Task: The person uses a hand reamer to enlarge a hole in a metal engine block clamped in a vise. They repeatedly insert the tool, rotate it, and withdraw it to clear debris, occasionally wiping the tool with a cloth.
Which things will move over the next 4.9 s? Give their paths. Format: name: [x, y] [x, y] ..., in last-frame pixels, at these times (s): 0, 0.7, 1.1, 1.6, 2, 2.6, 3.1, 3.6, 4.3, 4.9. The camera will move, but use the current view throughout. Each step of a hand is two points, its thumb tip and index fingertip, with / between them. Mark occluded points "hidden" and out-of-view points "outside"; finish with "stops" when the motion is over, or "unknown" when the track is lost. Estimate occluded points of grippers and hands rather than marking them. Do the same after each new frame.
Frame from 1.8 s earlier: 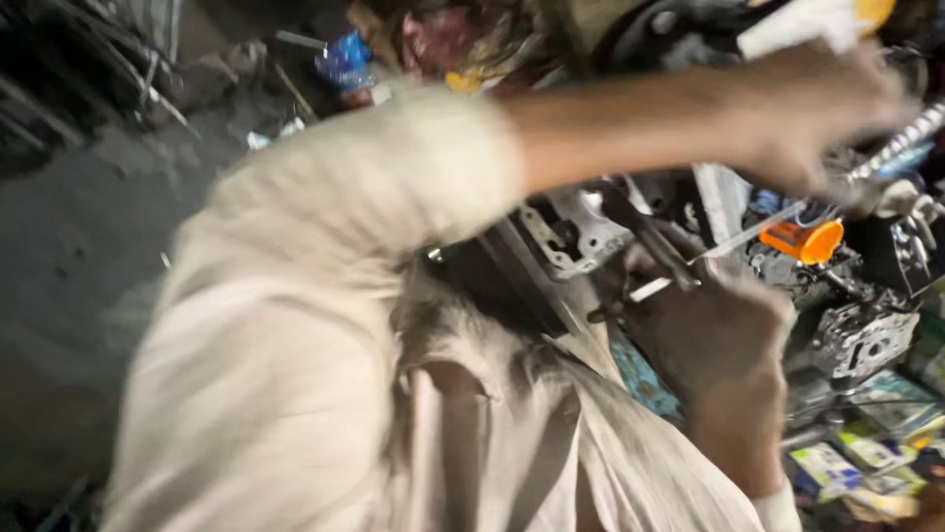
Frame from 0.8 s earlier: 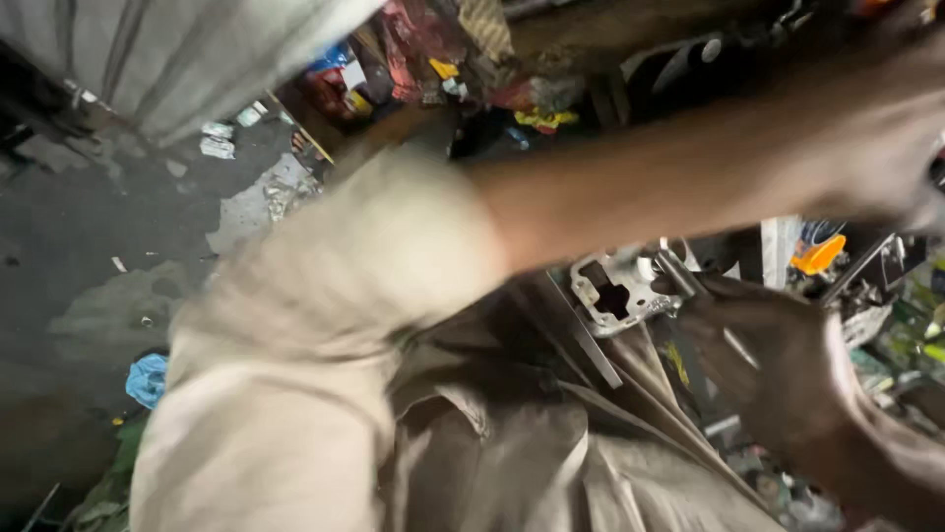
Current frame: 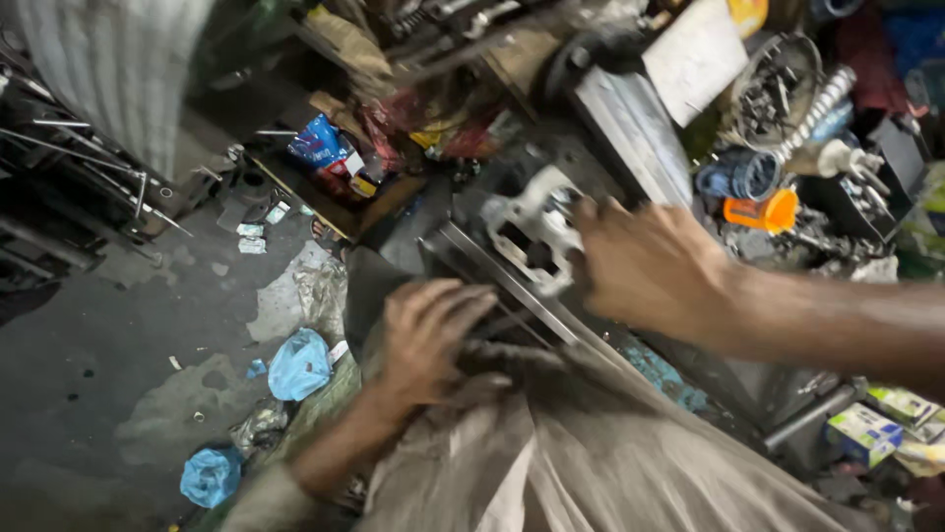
T-handle steel hand reamer: [569, 259] [615, 230] [588, 219] [620, 244] [617, 238] [606, 263] [622, 244] [584, 238] [633, 248] [578, 251]
left hand: [518, 353]/[495, 289] [777, 158]/[748, 87] [519, 332]/[502, 300] [703, 176]/[710, 99] [726, 184]/[679, 144] [540, 342]/[513, 232] [778, 186]/[797, 110] [498, 311]/[465, 251] [743, 216]/[747, 169] [513, 319]/[493, 242]
right hand: [613, 281]/[604, 203] [668, 243]/[649, 218] [624, 272]/[601, 204] [640, 276]/[617, 272] [779, 232]/[710, 222] [638, 320]/[650, 296] [644, 245]/[632, 214] [624, 300]/[611, 225] [667, 230]/[629, 237] [617, 293]/[619, 256]

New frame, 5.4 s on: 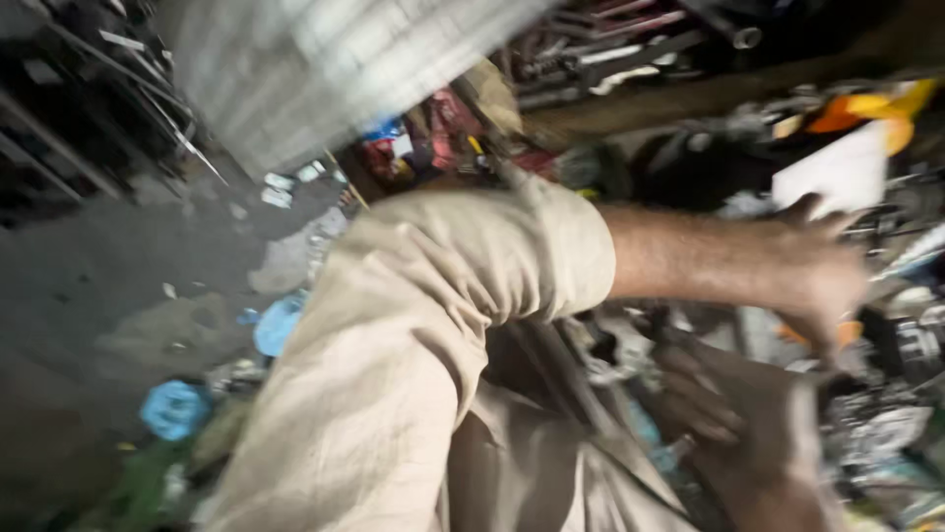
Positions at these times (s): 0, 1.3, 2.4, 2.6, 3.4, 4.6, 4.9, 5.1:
T-handle steel hand reamer: [694, 377] [699, 337] [495, 279] [444, 265] [606, 438] [594, 414] [449, 400] [407, 389]
grey wiping cloth: hidden hidden hidden hidden outside [767, 470] [729, 330] [645, 273]
small blue cutter head: hidden hidden hidden [449, 229] [645, 406] [630, 393] [465, 369] [421, 361]
left hand: [853, 345]/[901, 255] [785, 336]/[824, 317] [472, 361]/[492, 309] [447, 329]/[465, 261] [613, 512]/[654, 433] [593, 443]/[596, 392] [462, 428]/[455, 371] [416, 415]/[408, 366]
right hand: [700, 355]/[682, 342] [672, 305]/[681, 271] [412, 282]/[396, 230] [385, 270]/[366, 218] [556, 491]/[572, 483] [738, 481]/[755, 451] [683, 347]/[712, 297] [658, 300]/[659, 254]

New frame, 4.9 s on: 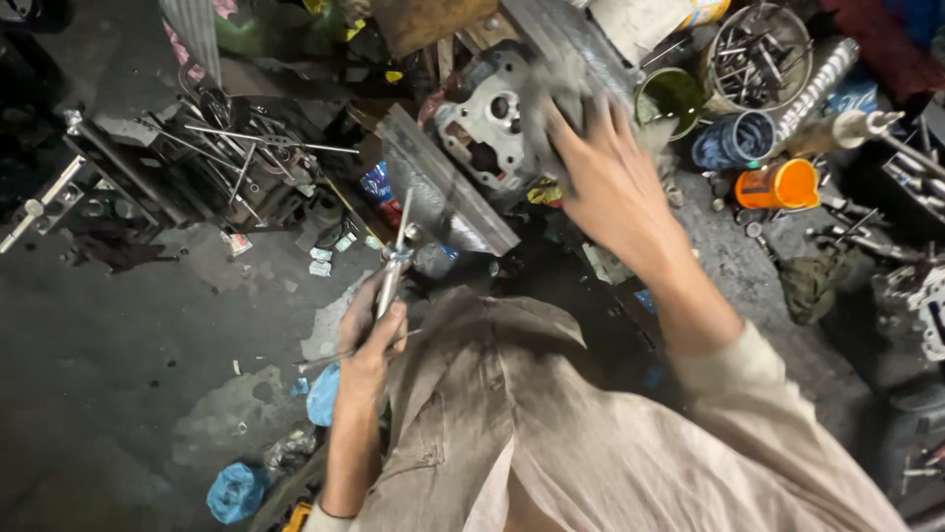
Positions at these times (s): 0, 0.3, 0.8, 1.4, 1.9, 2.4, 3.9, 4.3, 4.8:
T-handle steel hand reamer: [390, 288] [369, 310] [326, 278] [362, 274] [415, 285] [505, 337] [538, 293] [555, 361] [551, 332]
grey wiping cloth: [564, 111] [513, 117] [516, 125] [619, 115] [550, 189] [661, 223] [552, 297] [573, 400] [545, 359]
small blue cutter head: [399, 256] [378, 281] [352, 246] [385, 242] [442, 256] [530, 316] hidden hidden hidden
left hand: [401, 308]/[398, 269] [376, 328]/[371, 294] [331, 294]/[328, 263] [368, 286]/[366, 258] [424, 303]/[424, 268] [509, 353]/[509, 322] [539, 273]/[531, 263] [565, 369]/[592, 329] [560, 314]/[566, 302]
right hand: [572, 177]/[555, 103] [545, 152]/[529, 112] [535, 153]/[528, 114] [579, 142]/[565, 126] [573, 190]/[565, 159] [674, 255]/[684, 223] [550, 326]/[559, 285] [563, 410]/[549, 374] [538, 361]/[534, 354]

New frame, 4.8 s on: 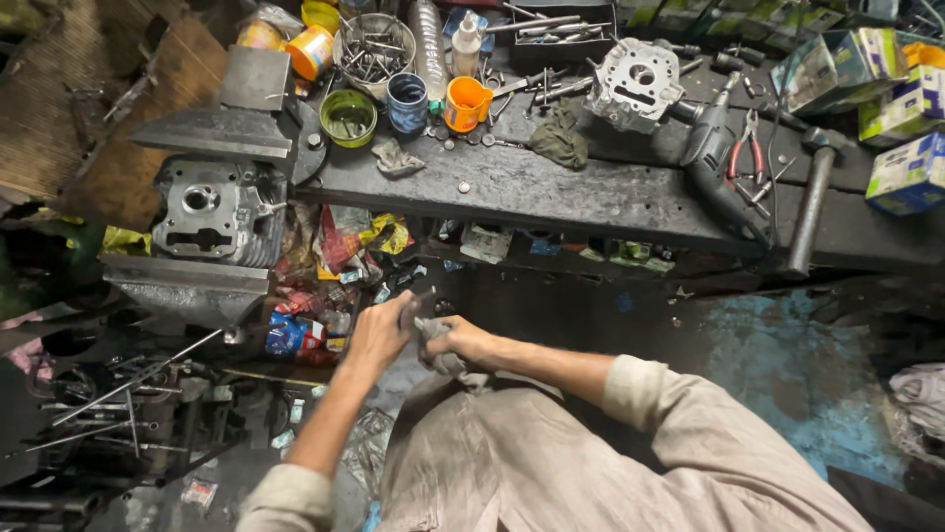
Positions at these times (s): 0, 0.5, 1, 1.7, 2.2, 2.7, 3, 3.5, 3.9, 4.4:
T-handle steel hand reamer: [419, 324] [427, 324] [388, 359] [385, 371] [387, 383] [423, 362] [439, 312] [497, 229] [490, 242] [482, 206]
grey wiping cloth: [443, 349] [452, 330] [476, 283] [569, 157] stops
small blue cutter head: hidden hidden hidden hidden hidden [453, 362] [472, 312] [532, 225] [521, 244] [540, 194]
left hand: [414, 305]/[413, 293] [420, 310]/[417, 322] [403, 341]/[399, 363] [358, 355]/[348, 375] [363, 371]/[358, 374] [396, 341]/[394, 360] [414, 287]/[408, 305] [472, 203]/[460, 229] [468, 208]/[457, 233] [453, 182]/[438, 208]
right hand: [426, 353]/[423, 351] [451, 340]/[431, 303] [497, 278]/[478, 254] [402, 354]/[412, 362] [421, 392]/[418, 365] [451, 364]/[452, 356] [470, 313]/[467, 308] [532, 245]/[521, 223] [524, 256]/[515, 242] [528, 204]/[521, 214]

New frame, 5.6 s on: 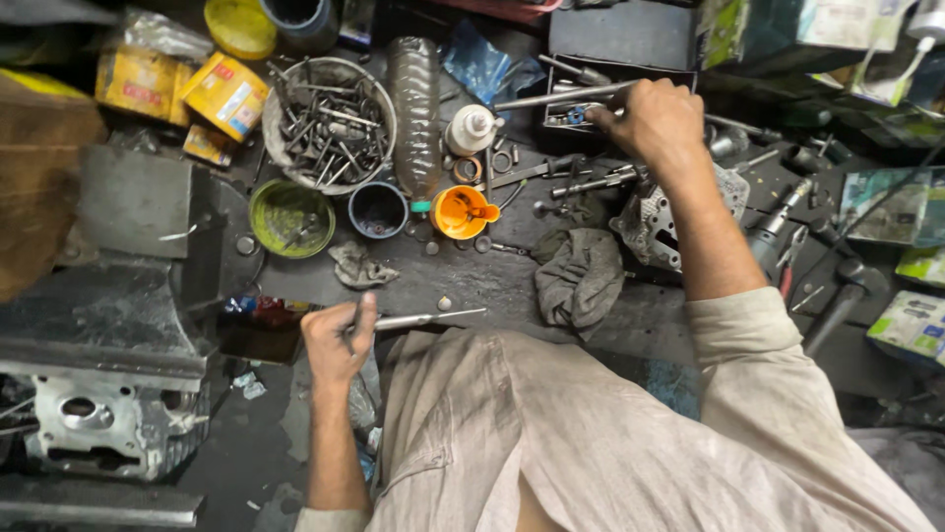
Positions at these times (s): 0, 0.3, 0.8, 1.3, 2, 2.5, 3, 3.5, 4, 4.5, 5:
T-handle steel hand reamer: [403, 321] [419, 323] [437, 338] [473, 385] [418, 401] [299, 445] [285, 435] [324, 433] [400, 395] [471, 315] [484, 295]
small silver cutter head: hidden [650, 103] [743, 133] [629, 186] [297, 390] [106, 371] [115, 364] [83, 369] [485, 225] [588, 271] hidden
left hand: [370, 295]/[356, 325] [386, 296]/[370, 325] [408, 313]/[399, 335] [447, 372]/[441, 384] [391, 411]/[390, 397] [278, 462]/[283, 451] [267, 457]/[272, 453] [304, 459]/[304, 451] [368, 412]/[387, 409] [449, 319]/[440, 330] [462, 310]/[460, 294]
right hand: [594, 116]/[625, 105] [623, 99]/[628, 97] [752, 144]/[762, 115] [652, 205]/[630, 184] [318, 396]/[303, 384] [103, 363]/[98, 359] [115, 349]/[102, 354] [92, 374]/[68, 362] [512, 217]/[504, 262] [595, 263]/[585, 278] [639, 217]/[635, 191]

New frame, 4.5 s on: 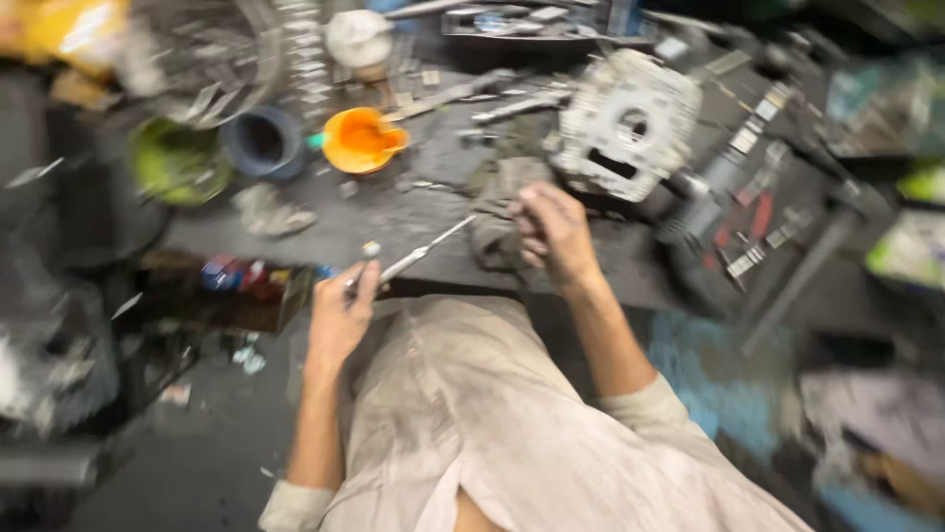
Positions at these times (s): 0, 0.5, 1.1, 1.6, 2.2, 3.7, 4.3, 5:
T-handle steel hand reamer: [403, 263] [423, 243] [432, 258] [438, 257] [440, 258] [437, 223] [400, 258] [234, 408]
straight steel reamer with fitted cutter: hidden [703, 31] [703, 31] [703, 31] [703, 31] outside [441, 121] outside
left hand: [375, 267]/[372, 281] [399, 260]/[395, 243] [406, 286]/[403, 263] [413, 282]/[408, 261] [408, 291]/[411, 263] [417, 246]/[416, 218] [388, 282]/[382, 256] [241, 430]/[226, 429]
right hand: [528, 197]/[519, 215] [564, 137]/[555, 107] outside [561, 59]/[530, 24] [612, 14]/outside [741, 22]/outside [385, 168]/[386, 162] outside

